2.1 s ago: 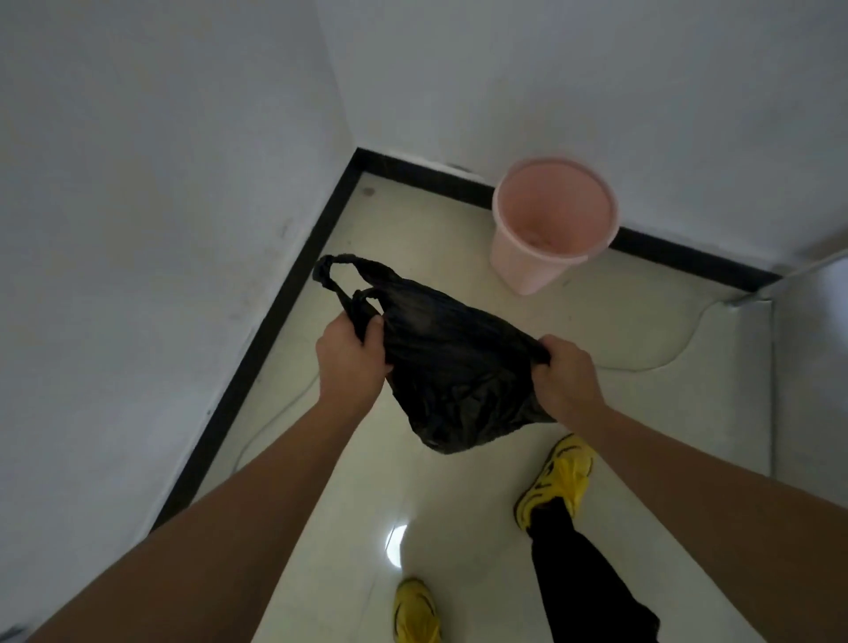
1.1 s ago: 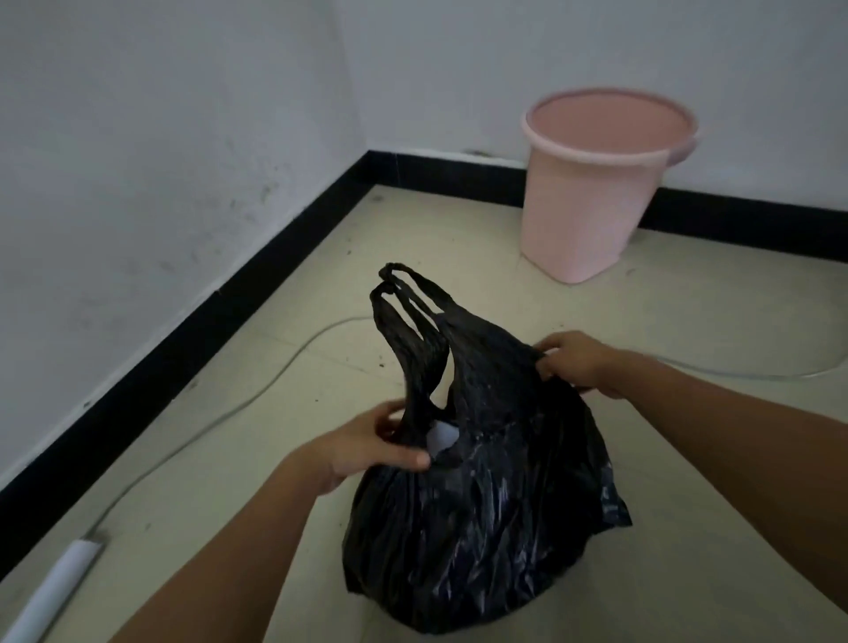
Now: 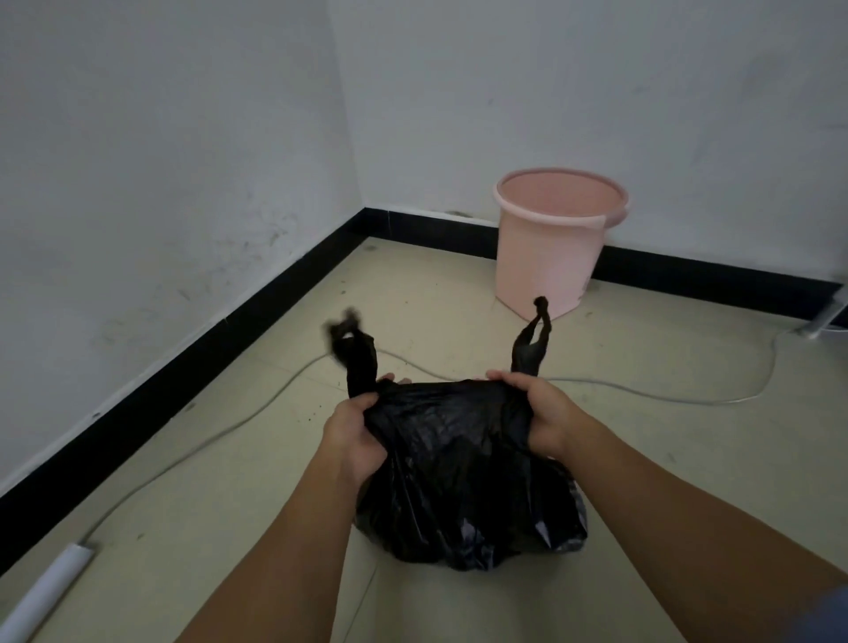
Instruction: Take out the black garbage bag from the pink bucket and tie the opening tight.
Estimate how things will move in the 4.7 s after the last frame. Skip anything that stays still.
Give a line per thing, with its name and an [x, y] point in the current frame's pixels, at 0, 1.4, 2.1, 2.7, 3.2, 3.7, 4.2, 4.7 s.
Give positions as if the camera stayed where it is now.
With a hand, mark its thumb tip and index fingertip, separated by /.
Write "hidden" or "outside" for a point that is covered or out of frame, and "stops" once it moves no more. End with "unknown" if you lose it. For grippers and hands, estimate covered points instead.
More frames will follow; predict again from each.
black garbage bag: [461, 467] [457, 485] [456, 493] [454, 480] [443, 473] [433, 436] [453, 434] [450, 477]
left hand: [382, 398]/[398, 382] [416, 438]/[408, 444] [407, 430]/[412, 430] [386, 371]/[388, 360] [434, 440]/[407, 446] [404, 397]/[389, 387] [397, 390]/[385, 387] [374, 337]/[375, 338]
right hand: [497, 379]/[479, 381] [460, 362]/[444, 399] [450, 404]/[468, 399] [496, 347]/[480, 376] [518, 353]/[508, 376] [501, 366]/[497, 378] [441, 317]/[428, 336] [428, 427]/[453, 420]

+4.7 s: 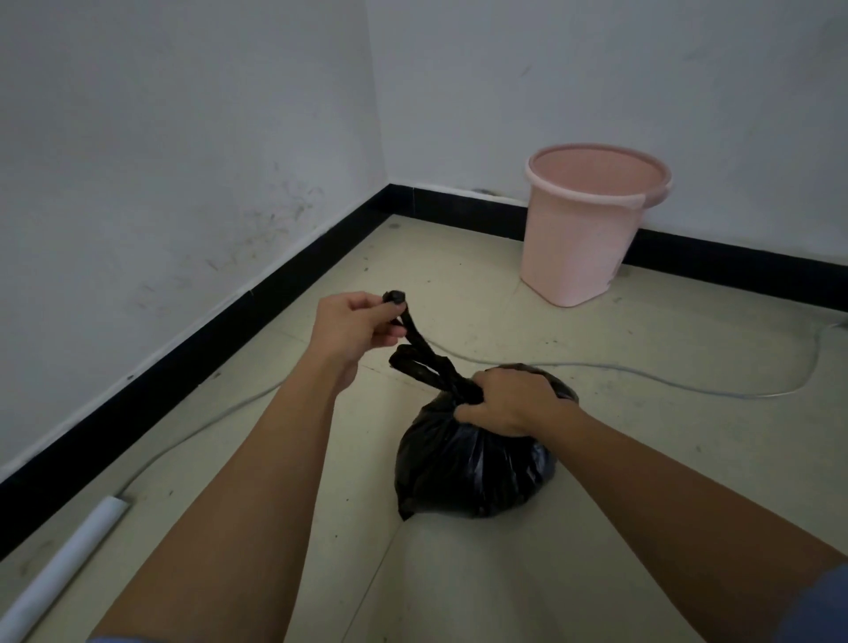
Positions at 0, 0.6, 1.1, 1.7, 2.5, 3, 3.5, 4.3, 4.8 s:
black garbage bag: [472, 453] [465, 457] [459, 457] [454, 457] [462, 487] [475, 488] [456, 447] [468, 456] [452, 430]
left hand: [401, 310]/[401, 311] [406, 343]/[409, 346] [457, 412]/[451, 387] [451, 408]/[449, 406] [446, 403]/[447, 399] [446, 415]/[458, 407] [465, 393]/[453, 396] [426, 407]/[429, 408] [347, 539]/[350, 544]
right hand: [451, 404]/[475, 399] [456, 376]/[476, 409] [470, 357]/[467, 371] [484, 388]/[486, 378] [525, 363]/[516, 387] [535, 371]/[516, 394] [545, 346]/[529, 363] [475, 398]/[502, 411] [459, 458]/[504, 475]

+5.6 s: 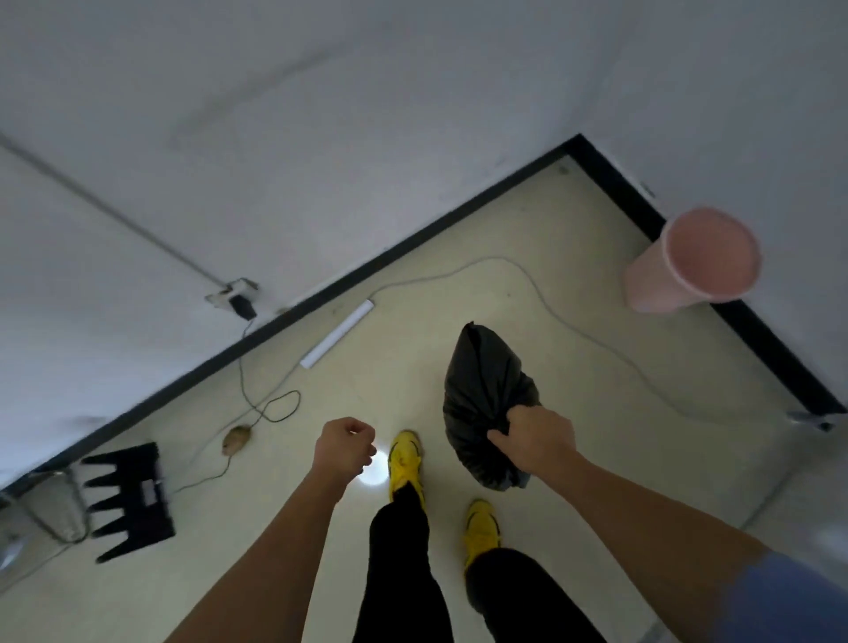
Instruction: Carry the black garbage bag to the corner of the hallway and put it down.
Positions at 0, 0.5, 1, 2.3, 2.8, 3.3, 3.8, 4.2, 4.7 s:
black garbage bag: [484, 402] [189, 631] outside outside outside outside outside outside outside
left hand: [369, 439]/[374, 445] outside outside unknown
right hand: [490, 426]/[516, 435] [184, 627]/[222, 589] outside outside outside outside outside outside outside

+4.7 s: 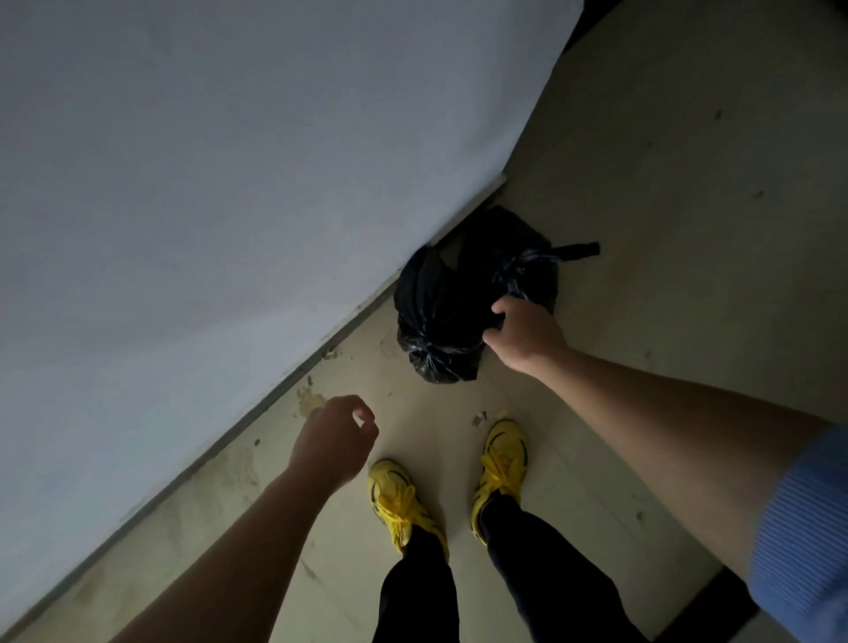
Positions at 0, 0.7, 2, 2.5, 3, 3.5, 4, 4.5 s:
left hand: [370, 418]/[374, 420] outside unknown
right hand: [488, 328]/[495, 303] outside unknown

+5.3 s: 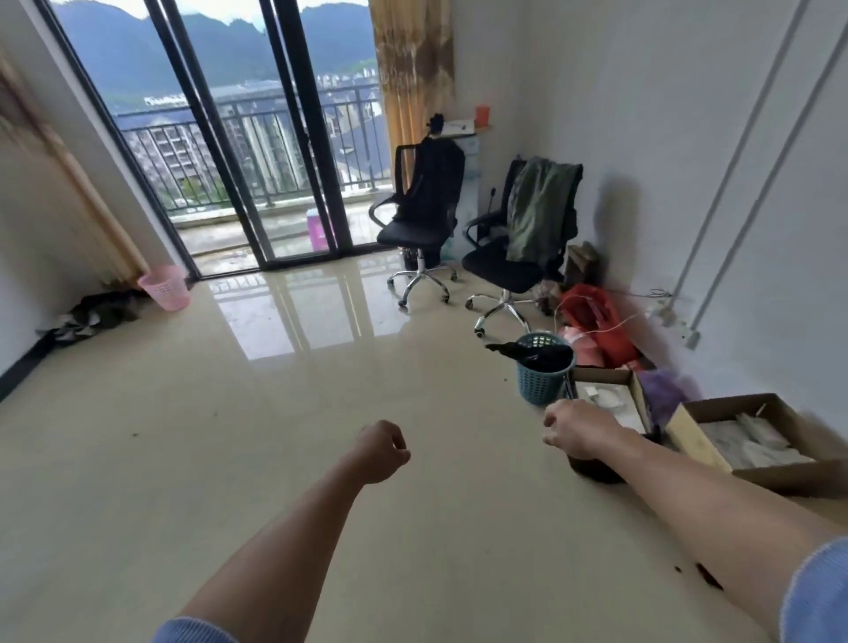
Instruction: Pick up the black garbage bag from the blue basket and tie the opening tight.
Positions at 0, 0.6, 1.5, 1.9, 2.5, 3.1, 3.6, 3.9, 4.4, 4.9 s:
black garbage bag: [543, 357] [543, 357] [543, 357] [543, 357] [543, 355] [545, 314] [507, 292] [473, 301] [453, 351] [461, 375]
left hand: [403, 455]/[402, 461] [420, 317]/[420, 316] [484, 267]/[484, 264] [509, 287]/[510, 292] [508, 351]/[515, 351] [528, 301]/[527, 304] [482, 291]/[480, 289] [456, 295]/[453, 294] [448, 343]/[448, 347] [462, 347]/[470, 346]
right hand: [540, 439]/[545, 428] [502, 318]/[505, 320] [540, 291]/[543, 295] [544, 306]/[544, 311] [539, 353]/[542, 367] [554, 316]/[554, 318] [512, 295]/[511, 294] [486, 299]/[488, 299] [480, 339]/[480, 348] [491, 361]/[486, 367]

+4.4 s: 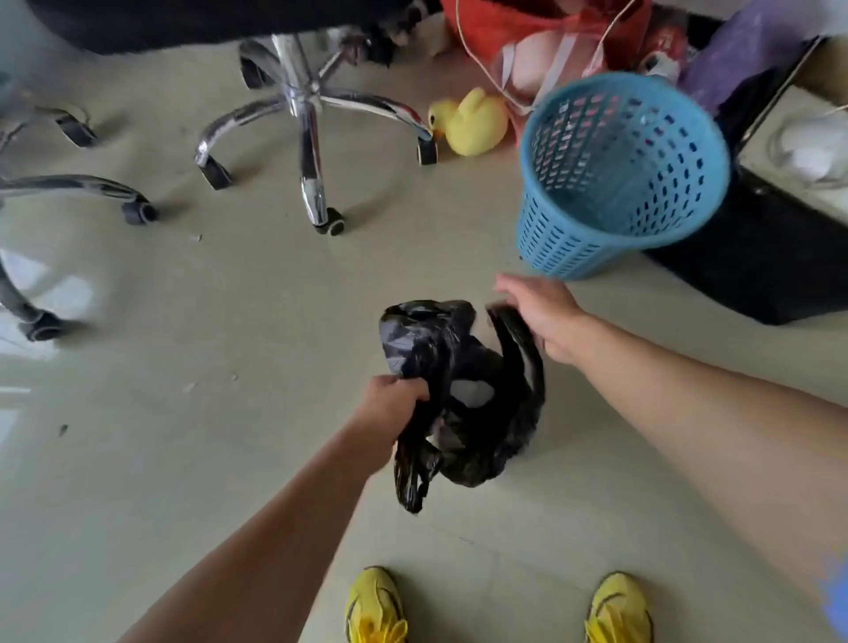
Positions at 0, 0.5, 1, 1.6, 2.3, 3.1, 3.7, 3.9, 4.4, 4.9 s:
black garbage bag: [461, 395] [454, 374] [474, 368] [492, 360] [486, 354] [484, 358] [492, 374] [495, 381] [488, 377] [485, 375]
left hand: [427, 395]/[434, 400] [397, 321]/[410, 301] [443, 347]/[437, 339] [460, 339]/[461, 338] [437, 315]/[456, 322] [472, 353]/[454, 346] [480, 334]/[479, 351] [463, 344]/[453, 342] [486, 364]/[471, 366] [468, 356]/[476, 346]
right hand: [491, 280]/[495, 298] [514, 292]/[501, 311] [532, 331]/[526, 334] [536, 317]/[532, 308] [546, 310]/[531, 310] [570, 295]/[564, 280] [518, 320]/[519, 325] [495, 367]/[496, 354] [529, 297]/[509, 309] [494, 349]/[499, 337]

